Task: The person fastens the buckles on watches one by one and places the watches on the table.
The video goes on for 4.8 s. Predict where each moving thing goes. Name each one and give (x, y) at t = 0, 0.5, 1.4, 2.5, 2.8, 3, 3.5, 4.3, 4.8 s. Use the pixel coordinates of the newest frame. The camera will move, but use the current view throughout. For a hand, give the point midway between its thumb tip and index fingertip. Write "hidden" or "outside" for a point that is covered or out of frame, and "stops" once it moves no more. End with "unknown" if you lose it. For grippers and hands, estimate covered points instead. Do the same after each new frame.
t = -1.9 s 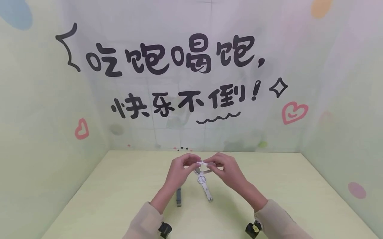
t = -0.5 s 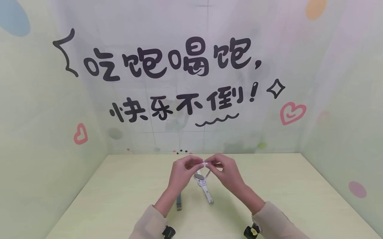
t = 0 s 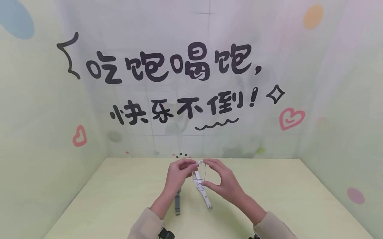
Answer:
white wristwatch: (199, 174) (198, 171) (191, 167) (187, 176) (188, 179) stops
left hand: (192, 163) (190, 163) (183, 165) (179, 177) (179, 179) (179, 180) (180, 183) (185, 182) (199, 194)
right hand: (198, 171) (196, 169) (188, 163) (183, 174) (183, 178) (183, 179) (186, 181) (195, 174) (197, 177)

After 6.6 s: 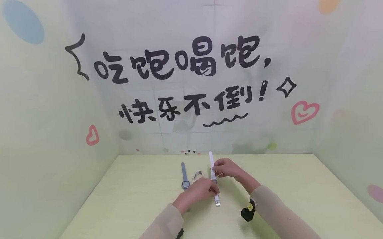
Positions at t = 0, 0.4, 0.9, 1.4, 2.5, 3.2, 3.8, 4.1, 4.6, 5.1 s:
white wristwatch: (214, 179) (215, 178) (215, 177) (214, 174) (210, 171) (212, 173) (211, 175) (211, 175) (213, 176) (214, 178)
left hand: (213, 194) (211, 193) (211, 193) (214, 190) (192, 162) (194, 160) (197, 163) (198, 163) (202, 163) (206, 164)
right hand: (208, 169) (210, 168) (210, 165) (209, 161) (207, 161) (206, 168) (204, 170) (204, 167) stops

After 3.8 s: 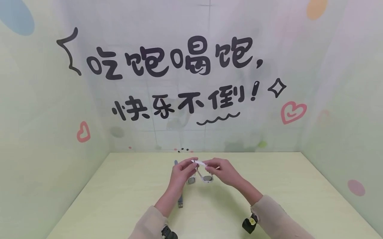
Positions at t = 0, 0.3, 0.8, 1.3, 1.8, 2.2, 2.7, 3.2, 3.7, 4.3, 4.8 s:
left hand: (191, 160) (192, 160) (196, 160) (200, 161) (203, 162) (204, 164) (204, 166) stops
right hand: (198, 167) (198, 164) (196, 161) (198, 162) (204, 162) (206, 162) (205, 156) (206, 164) stops

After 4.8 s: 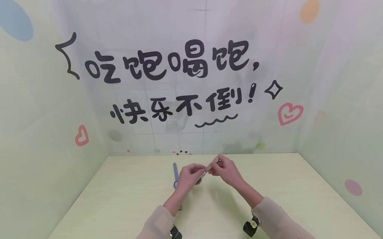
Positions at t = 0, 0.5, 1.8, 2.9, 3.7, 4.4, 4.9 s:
right hand: (206, 164) (204, 166) (207, 161) (204, 169) (200, 172) (204, 167) (201, 168)

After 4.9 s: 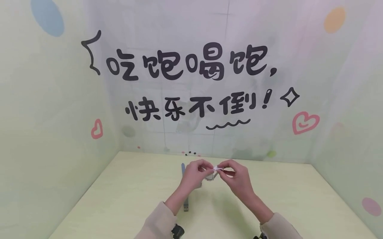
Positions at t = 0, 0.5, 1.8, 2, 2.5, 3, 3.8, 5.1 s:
left hand: (209, 168) (210, 170) (205, 176) (205, 176) (204, 172) (206, 175) (207, 172) (205, 168)
right hand: (213, 169) (211, 169) (206, 176) (207, 175) (213, 173) stops

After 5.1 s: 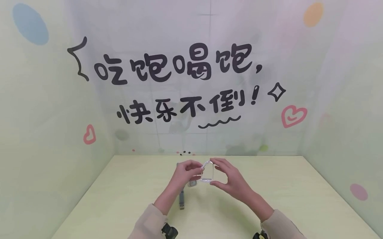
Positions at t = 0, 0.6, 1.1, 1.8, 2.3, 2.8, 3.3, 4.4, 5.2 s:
white wristwatch: (207, 173) (208, 168) (206, 168) (207, 165) (204, 169) (206, 176) (206, 180) (206, 181) hidden
blue-gray wristwatch: (182, 196) (182, 196) (182, 196) (182, 196) (182, 196) (182, 196) (182, 196) (176, 184) (175, 185)
left hand: (197, 166) (198, 167) (198, 166) (199, 163) (197, 168) (198, 176) (198, 179) (175, 179) (176, 199)
right hand: (205, 171) (207, 166) (205, 166) (205, 163) (202, 167) (203, 175) (204, 178) (179, 168) (175, 176)

